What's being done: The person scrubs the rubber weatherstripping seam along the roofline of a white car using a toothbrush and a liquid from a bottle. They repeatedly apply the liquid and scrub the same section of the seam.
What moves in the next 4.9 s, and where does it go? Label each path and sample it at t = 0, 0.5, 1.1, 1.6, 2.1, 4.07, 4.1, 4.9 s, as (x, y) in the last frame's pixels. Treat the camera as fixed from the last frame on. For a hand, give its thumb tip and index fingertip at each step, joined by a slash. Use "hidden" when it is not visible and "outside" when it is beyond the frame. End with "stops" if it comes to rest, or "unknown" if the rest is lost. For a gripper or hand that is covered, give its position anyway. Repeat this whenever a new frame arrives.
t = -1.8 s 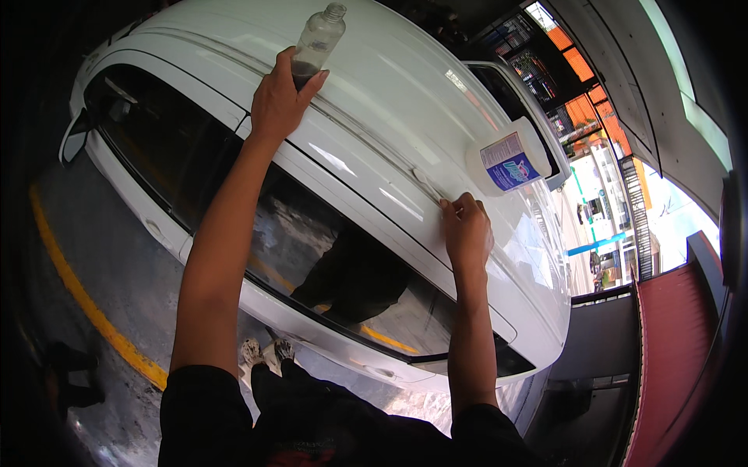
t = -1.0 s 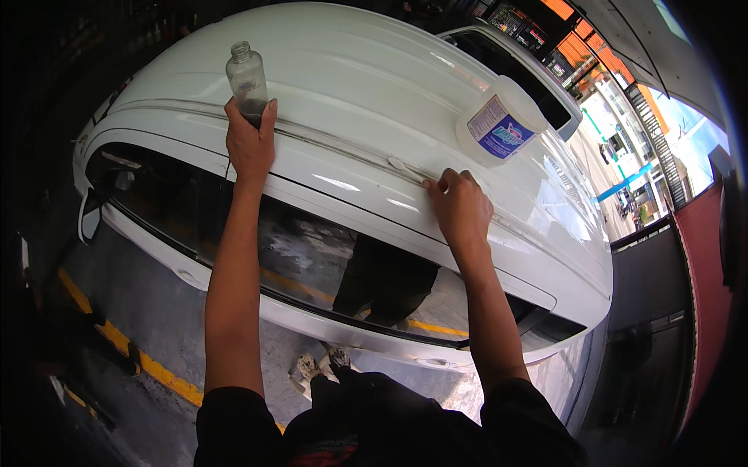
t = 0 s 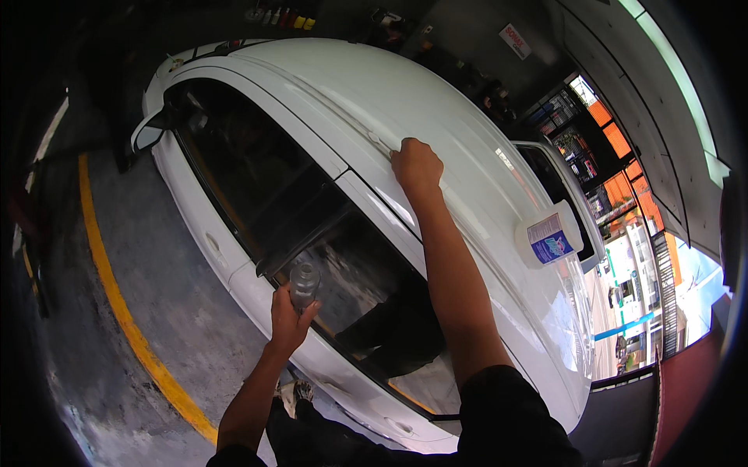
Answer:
small clear plastic bottle: (304, 284) (306, 332) (296, 324) (292, 329) (297, 332) (409, 359) (410, 358) (460, 204)
white and red toothbrush: (387, 147) (384, 147) (435, 199) (390, 150) (482, 254) (458, 380) (458, 378) (528, 230)
left hand: (316, 306)/(294, 284) (316, 347)/(297, 328) (309, 339)/(289, 322) (309, 347)/(286, 330) (315, 353)/(296, 335) (386, 363)/(408, 345) (386, 361)/(409, 343) (441, 220)/(452, 190)
right hand: (396, 156)/(406, 160) (395, 153)/(407, 157) (443, 207)/(453, 214) (402, 159)/(410, 161) (487, 263)/(496, 272) (471, 385)/(468, 380) (470, 384)/(467, 379) (546, 233)/(541, 228)

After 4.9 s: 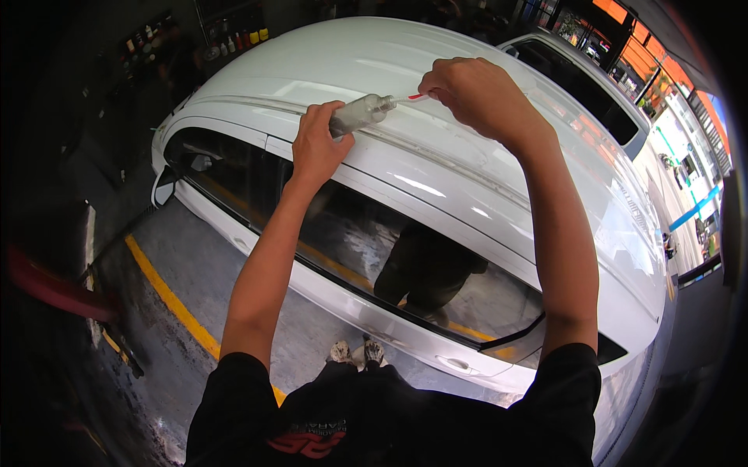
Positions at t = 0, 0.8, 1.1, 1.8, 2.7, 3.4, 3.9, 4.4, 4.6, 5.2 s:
small clear plastic bottle: (359, 113) (267, 75) (251, 83) (284, 237) (307, 269) (307, 276) (306, 267) (277, 223) (269, 134) (275, 78)
white and red toothbrush: (410, 98) (379, 137) (350, 123) (287, 99) (350, 116) (349, 118) (369, 127) (409, 141) (378, 128) (357, 128)
left hand: (348, 135)/(342, 106) (284, 85)/(259, 81) (267, 90)/(245, 88) (294, 246)/(276, 232) (314, 283)/(299, 262) (316, 291)/(301, 267) (317, 283)/(304, 258) (295, 236)/(278, 212) (287, 147)/(272, 130) (292, 89)/(271, 81)
right hand: (435, 89)/(431, 88) (401, 154)/(392, 142) (371, 137)/(365, 129) (306, 98)/(296, 94) (372, 126)/(361, 118) (371, 130)/(360, 121) (394, 144)/(380, 129) (423, 147)/(411, 144) (400, 133)/(391, 131) (371, 128)/(362, 130)

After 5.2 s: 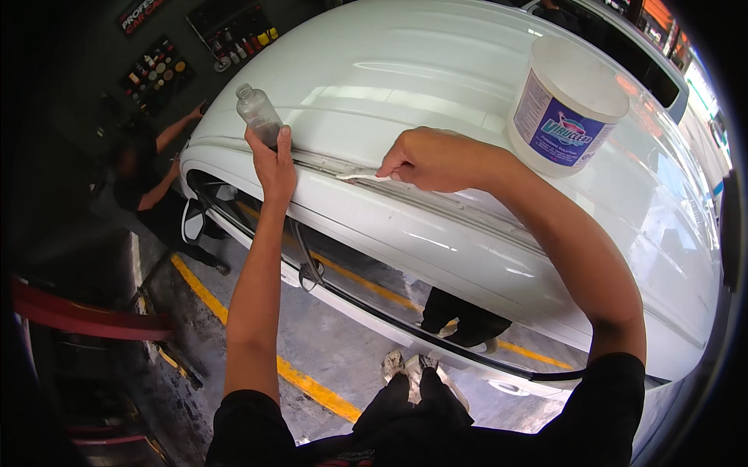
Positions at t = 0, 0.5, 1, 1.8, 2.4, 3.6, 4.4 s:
small clear plastic bottle: (259, 116) (261, 103) (257, 102) (263, 102) (264, 101) (254, 107) (252, 104)
white and red toothbrush: (376, 177) (345, 169) (316, 158) (354, 169) (387, 179) (503, 234) (592, 274)
left hand: (284, 126)/(257, 118) (285, 114)/(259, 111) (280, 111)/(260, 105) (287, 114)/(263, 109) (287, 112)/(263, 105) (274, 115)/(252, 110) (272, 115)/(253, 109)
right hand: (395, 176)/(384, 176) (361, 165)/(351, 167) (345, 154)/(335, 159) (398, 176)/(391, 182) (430, 182)/(421, 185) (534, 244)/(517, 238) (613, 285)/(600, 275)

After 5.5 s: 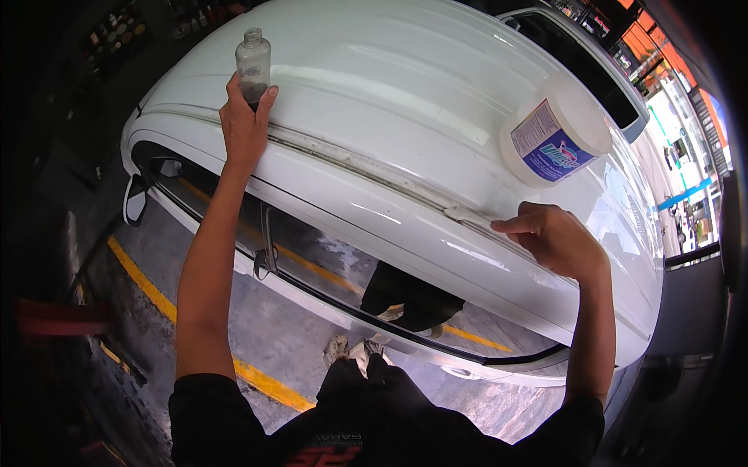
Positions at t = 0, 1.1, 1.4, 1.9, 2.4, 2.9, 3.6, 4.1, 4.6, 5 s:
small clear plastic bottle: (252, 67) (265, 64) (263, 64) (261, 66) (258, 63) (251, 67) (237, 70) (241, 67) (236, 70) (233, 76)
white and red toothbrush: (486, 223) (309, 140) (295, 136) (331, 151) (310, 143) (359, 159) (327, 148) (327, 144) (383, 171) (421, 191)
left hand: (275, 86)/(244, 74) (286, 85)/(255, 71) (286, 84)/(254, 70) (280, 89)/(249, 74) (278, 83)/(245, 71) (275, 84)/(243, 74) (264, 85)/(232, 76) (268, 83)/(237, 73) (263, 86)/(234, 76) (257, 89)/(227, 79)
right hand: (517, 238)/(498, 228) (341, 146)/(329, 145) (325, 150)/(320, 151) (363, 166)/(350, 162) (349, 159)/(337, 158) (391, 165)/(369, 159) (354, 141)/(340, 146) (373, 153)/(364, 155) (423, 175)/(409, 177) (463, 194)/(446, 197)

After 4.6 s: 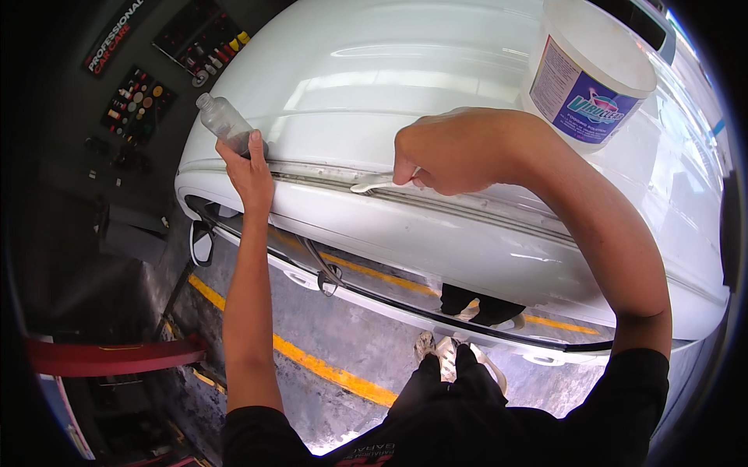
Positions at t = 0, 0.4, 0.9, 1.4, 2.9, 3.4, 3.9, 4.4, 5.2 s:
small clear plastic bottle: (227, 125) (226, 130) (231, 118) (232, 118) (358, 393) (419, 391) (443, 389) (349, 421) (348, 414)
white and red toothbrush: (389, 183) (434, 196) (433, 191) (457, 201) (363, 387) (432, 387) (448, 387) (356, 416) (368, 420)
translucent plastic tub with blue label: (587, 79) (587, 79) (587, 79) (587, 79) (584, 86) (711, 331) hidden (695, 243) (669, 337)
left hand: (256, 131)/(230, 129) (251, 135)/(225, 134) (259, 126)/(231, 124) (260, 124)/(232, 123) (380, 413)/(353, 371) (436, 416)/(421, 367) (452, 419)/(445, 368) (371, 440)/(347, 402) (367, 430)/(345, 404)
right hand: (433, 176)/(423, 180) (484, 187)/(466, 195) (474, 194)/(450, 193) (501, 210)/(478, 204) (596, 104)/(614, 76) unknown

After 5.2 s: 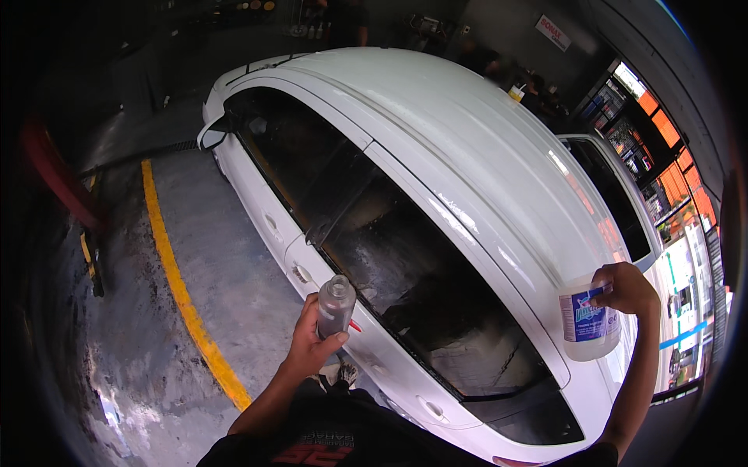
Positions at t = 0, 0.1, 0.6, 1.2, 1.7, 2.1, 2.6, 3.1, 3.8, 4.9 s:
small clear plastic bottle: (334, 309) (309, 309) (246, 311) (283, 303) (288, 316) (323, 307) (404, 292) (447, 267) hidden (341, 317)
white and red toothbrush: (351, 323) (305, 303) (253, 305) (289, 299) (298, 311) (337, 306) (414, 289) (452, 265) hidden (349, 310)
translucent plastic tub with blue label: (589, 316) (565, 261) (494, 116) (581, 227) (550, 168) stops
left hand: (344, 335)/(336, 300) (322, 335)/(311, 300) (267, 331)/(246, 295) (300, 324)/(279, 286) (309, 334)/(287, 301) (342, 327)/(322, 293) (420, 316)/(401, 277) (462, 287)/(437, 251) (505, 270)/(487, 244) (356, 338)/(341, 302)
right hand: (596, 307)/(597, 286) (570, 249)/(570, 231) (516, 113)/(526, 112) (598, 224)/(604, 228) (559, 171)/(565, 169) (587, 206)/(593, 194) (565, 331)/(571, 328) (544, 331)/(553, 329) (546, 329)/(555, 328) (455, 374)/(463, 370)

